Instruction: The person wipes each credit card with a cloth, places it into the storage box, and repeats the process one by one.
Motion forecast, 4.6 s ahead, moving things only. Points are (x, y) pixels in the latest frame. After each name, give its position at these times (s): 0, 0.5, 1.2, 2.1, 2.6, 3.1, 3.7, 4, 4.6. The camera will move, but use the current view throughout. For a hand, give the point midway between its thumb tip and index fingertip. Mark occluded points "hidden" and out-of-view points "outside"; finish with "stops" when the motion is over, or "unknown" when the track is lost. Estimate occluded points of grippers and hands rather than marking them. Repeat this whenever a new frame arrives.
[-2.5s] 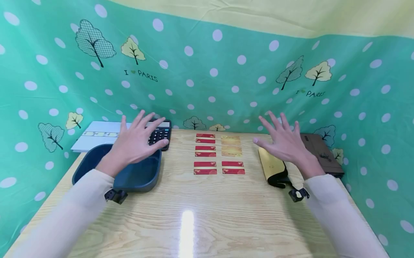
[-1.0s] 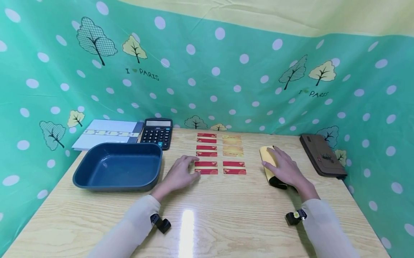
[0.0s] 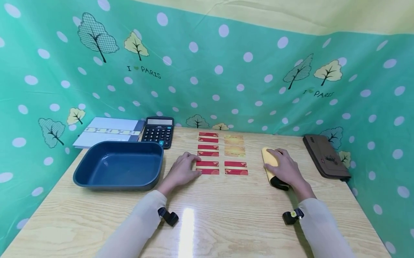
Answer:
yellow and black cloth: (274, 168) (275, 169) (265, 162) (241, 157) (233, 157) (228, 159) (222, 163) (222, 164) (231, 160)
red credit card with gold stripe: (208, 168) (207, 167) (208, 162) (210, 146) (211, 145) (212, 145) (208, 149) (209, 149) (215, 147)
left hand: (199, 167) (198, 168) (199, 160) (199, 145) (201, 143) (205, 143) stops
right hand: (266, 158) (267, 158) (257, 151) (235, 148) (226, 149) (221, 151) (214, 156) (213, 156) (223, 150)

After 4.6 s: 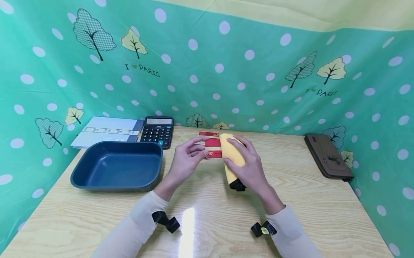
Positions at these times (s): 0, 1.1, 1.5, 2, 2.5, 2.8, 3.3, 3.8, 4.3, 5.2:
yellow and black cloth: (233, 161) (244, 157) (244, 156) (244, 156) (244, 157) (242, 157) (237, 159) (232, 162) (229, 164) (225, 167)
red credit card with gold stripe: (215, 148) (215, 145) (212, 141) (209, 140) (211, 143) (211, 142) (215, 144) (214, 145) (212, 147) (210, 149)
left hand: (206, 145) (200, 145) (197, 141) (195, 140) (195, 139) (196, 140) (201, 142) (204, 144) (205, 145) (208, 148)
right hand: (224, 150) (237, 145) (238, 144) (237, 145) (236, 145) (235, 146) (229, 148) (223, 152) (220, 154) (214, 159)

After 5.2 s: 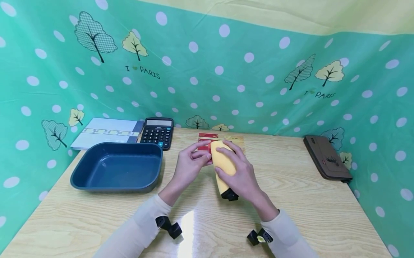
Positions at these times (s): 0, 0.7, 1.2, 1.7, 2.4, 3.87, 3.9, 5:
yellow and black cloth: (224, 168) (234, 162) (245, 158) (246, 157) (248, 157) (253, 156) (254, 156) (257, 154)
red credit card with gold stripe: (210, 150) (216, 149) (204, 141) (154, 140) (134, 154) (141, 168) stops
left hand: (208, 149) (205, 147) (186, 139) (135, 135) (114, 149) (186, 149) (189, 149) (203, 148)
right hand: (214, 160) (225, 151) (237, 146) (238, 145) (240, 144) (245, 143) (245, 143) (249, 142)

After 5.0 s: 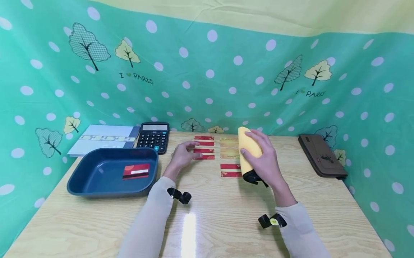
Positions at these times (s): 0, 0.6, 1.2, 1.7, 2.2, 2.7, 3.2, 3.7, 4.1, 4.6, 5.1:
yellow and black cloth: (249, 154) (251, 154) (249, 154) (247, 155) (249, 154) (245, 155) (238, 158) (233, 161) (230, 162) (226, 165) (225, 166)
red credit card with gold stripe: (204, 154) (204, 154) (204, 154) (204, 153) (207, 138) (202, 140) (204, 142) (209, 146) (210, 147) (207, 148) (207, 149)
left hand: (198, 150) (195, 154) (195, 154) (195, 152) (196, 137) (190, 138) (191, 140) (197, 145) (199, 145) (201, 146) (203, 147)
right hand: (241, 142) (243, 142) (242, 142) (240, 143) (242, 142) (237, 143) (229, 148) (224, 150) (221, 152) (216, 155) (215, 156)

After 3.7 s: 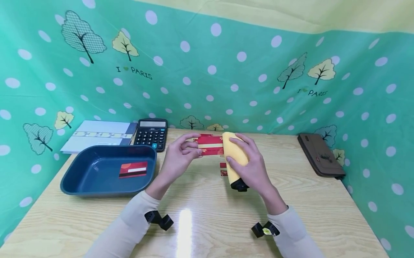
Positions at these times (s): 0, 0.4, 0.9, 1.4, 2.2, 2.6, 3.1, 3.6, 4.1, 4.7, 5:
yellow and black cloth: (235, 161) (233, 162) (228, 165) (227, 166) (224, 168) (228, 165) (237, 160) (243, 157) stops
left hand: (198, 144) (200, 144) (203, 145) (204, 146) (207, 148) (205, 147) (200, 145) (197, 144) (192, 141) stops
right hand: (226, 150) (223, 152) (218, 155) (217, 156) (212, 158) (218, 154) (227, 148) (233, 145) stops

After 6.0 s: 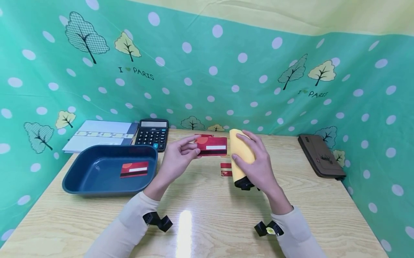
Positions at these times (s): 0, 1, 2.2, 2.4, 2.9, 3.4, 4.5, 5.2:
yellow and black cloth: (242, 158) (231, 163) (226, 167) (224, 168) (227, 167) (236, 161) (243, 158) (244, 158)
red credit card with gold stripe: (212, 146) (213, 149) (210, 150) (209, 150) (210, 149) (214, 147) (161, 139) (136, 160)
left hand: (197, 143) (204, 147) (207, 149) (207, 149) (206, 148) (202, 145) (142, 135) (117, 154)
right hand: (233, 146) (221, 153) (215, 157) (214, 158) (216, 156) (227, 149) (234, 146) (234, 146)

